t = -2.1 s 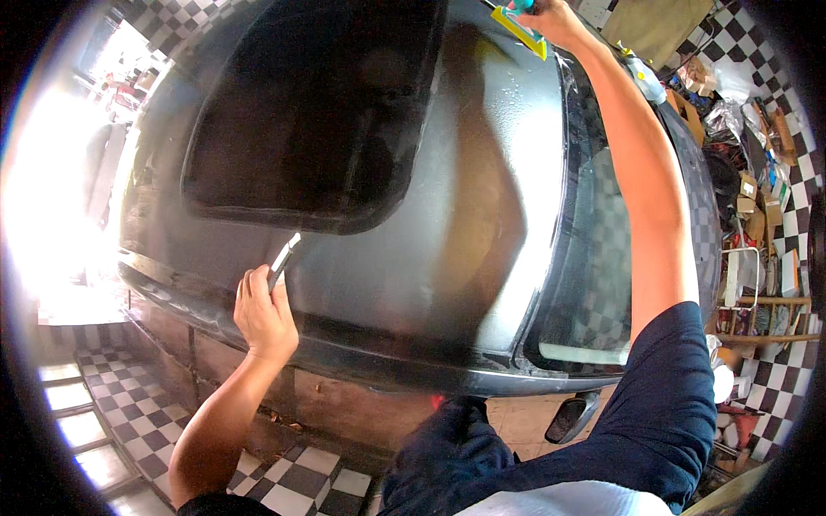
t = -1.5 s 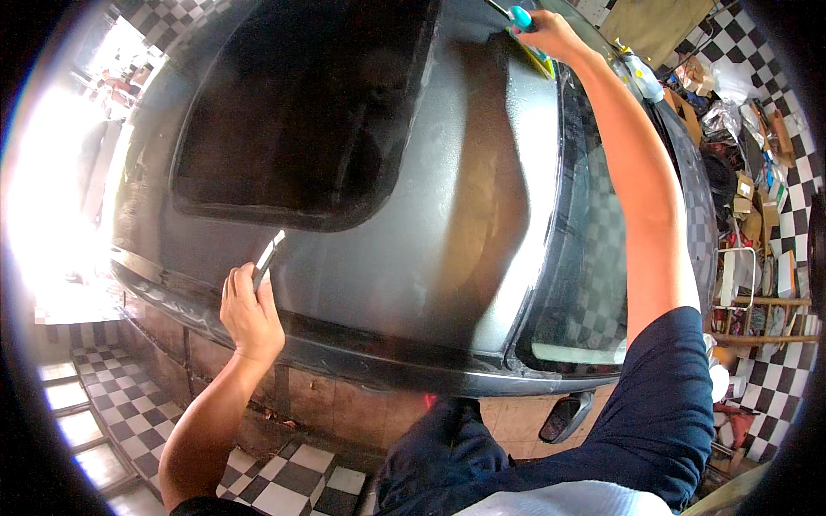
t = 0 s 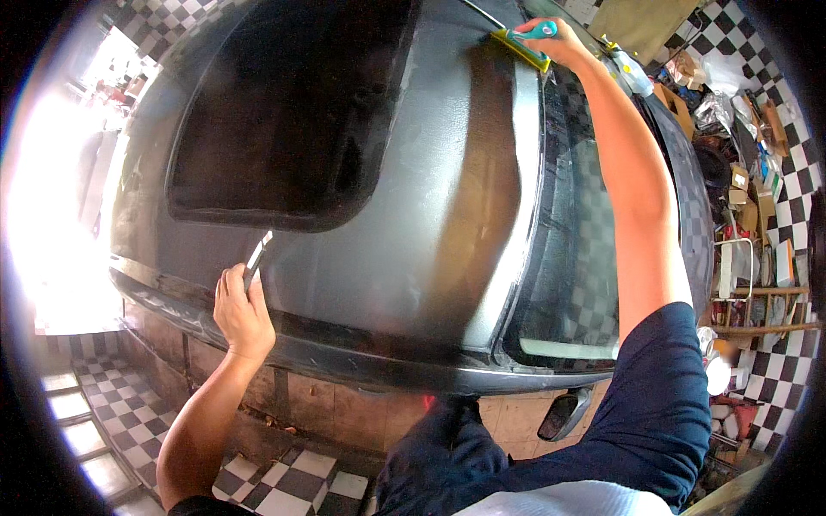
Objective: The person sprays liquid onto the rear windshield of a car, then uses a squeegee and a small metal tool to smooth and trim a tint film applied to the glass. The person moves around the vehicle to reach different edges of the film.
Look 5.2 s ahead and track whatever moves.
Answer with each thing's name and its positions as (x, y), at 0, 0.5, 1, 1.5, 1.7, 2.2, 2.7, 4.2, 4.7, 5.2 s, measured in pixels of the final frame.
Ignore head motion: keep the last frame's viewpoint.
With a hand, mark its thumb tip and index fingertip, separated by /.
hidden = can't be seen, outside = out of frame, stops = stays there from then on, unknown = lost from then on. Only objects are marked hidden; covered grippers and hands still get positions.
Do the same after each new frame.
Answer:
teal squeegee with yellow blade: (525, 40) (529, 52) (526, 45) (529, 41) (490, 36) (492, 27) (481, 26) (508, 36) (516, 44) (521, 46)
right hand: (521, 41)/(516, 31) (531, 56)/(524, 41) (526, 50)/(518, 37) (527, 38)/(523, 28) (488, 36)/(485, 26) (487, 18)/(496, 16) (476, 14)/(484, 14) (499, 27)/(509, 22) (509, 39)/(513, 29) (510, 42)/(512, 30)

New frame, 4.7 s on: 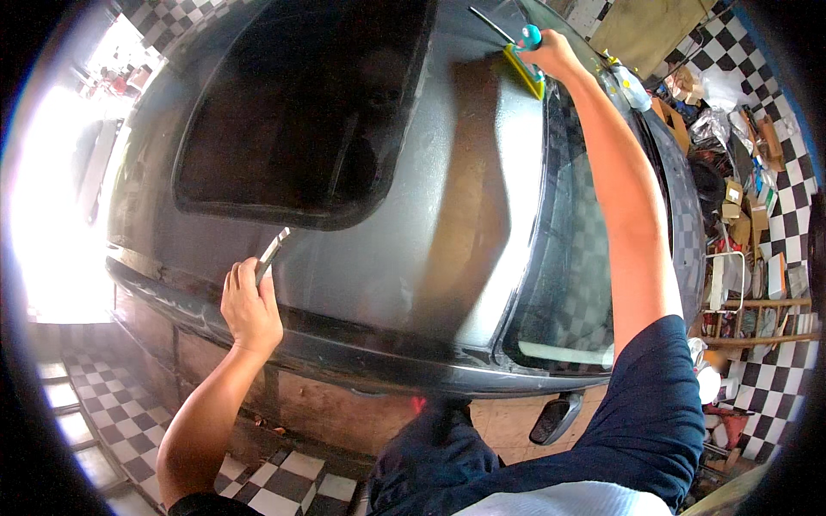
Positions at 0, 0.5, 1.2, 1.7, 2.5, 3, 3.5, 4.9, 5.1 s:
teal squeegee with yellow blade: (525, 57) (530, 59) (546, 72) (526, 60) (556, 72) (566, 76) (336, 94) stops
slim metal utility knife: (271, 251) (270, 250) (271, 247) (269, 248) (271, 248) (270, 246) (253, 253) stops
right hand: (519, 52)/(524, 42) (520, 54)/(523, 43) (540, 69)/(540, 57) (518, 58)/(521, 48) (551, 72)/(549, 59) (547, 65)/(550, 55) (405, 80)/(386, 60) (547, 46)/(551, 56) (548, 52)/(554, 65)

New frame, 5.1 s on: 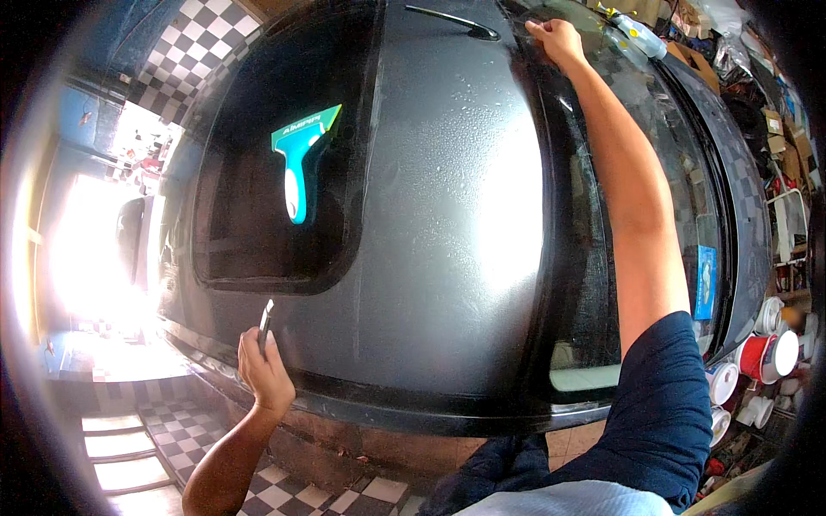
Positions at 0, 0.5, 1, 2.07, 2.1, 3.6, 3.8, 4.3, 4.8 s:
teal squeegee with yellow blade: (298, 151) (298, 151) (298, 151) (298, 151) (298, 151) (298, 151) (298, 151) (304, 146) (483, 31)
slim metal utility knife: (265, 324) (264, 325) (263, 326) (265, 326) (264, 327) (275, 315) (278, 314) (284, 302) (285, 307)
left hand: (267, 337)/(259, 331) (266, 337)/(259, 332) (265, 337)/(259, 333) (266, 339)/(260, 333) (266, 339)/(260, 333) (273, 332)/(265, 325) (276, 333)/(268, 324) (284, 326)/(270, 314) (283, 330)/(271, 319)
right hand: (525, 23)/(538, 35) (521, 33)/(539, 40) (523, 35)/(536, 39) (525, 38)/(537, 39) (525, 38)/(537, 40) (499, 62)/(493, 46) (509, 56)/(506, 44) (318, 177)/(292, 177) (476, 33)/(472, 24)

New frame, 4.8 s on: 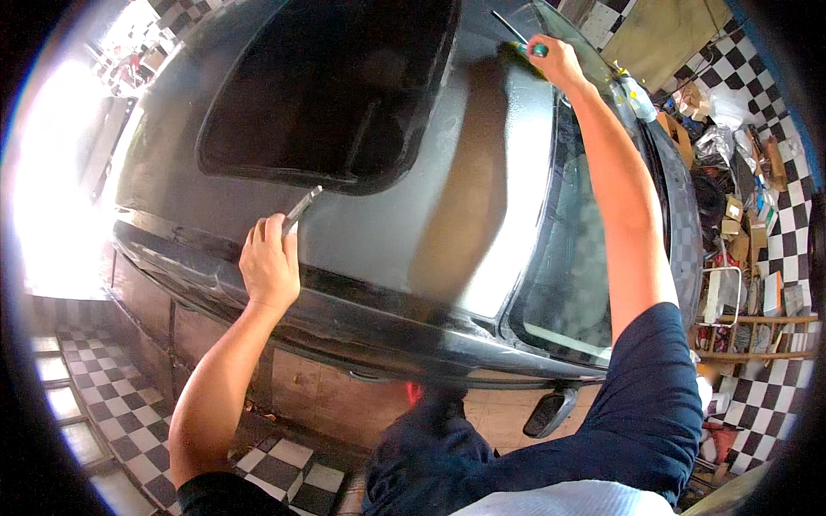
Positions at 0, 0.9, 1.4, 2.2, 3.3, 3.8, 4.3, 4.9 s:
teal squeegee with yellow blade: (533, 54) (539, 57) (542, 62) (538, 65) (534, 186) (592, 238) (583, 155) (576, 84)
slim metal utility knife: (299, 209) (299, 207) (293, 206) (290, 202) (291, 200) (293, 197) (286, 203) (279, 216)
right hand: (529, 54)/(529, 47) (540, 57)/(537, 49) (548, 64)/(544, 55) (558, 79)/(560, 74) (558, 210)/(559, 208) (603, 247)/(604, 227) (586, 154)/(585, 154) (579, 75)/(583, 85)

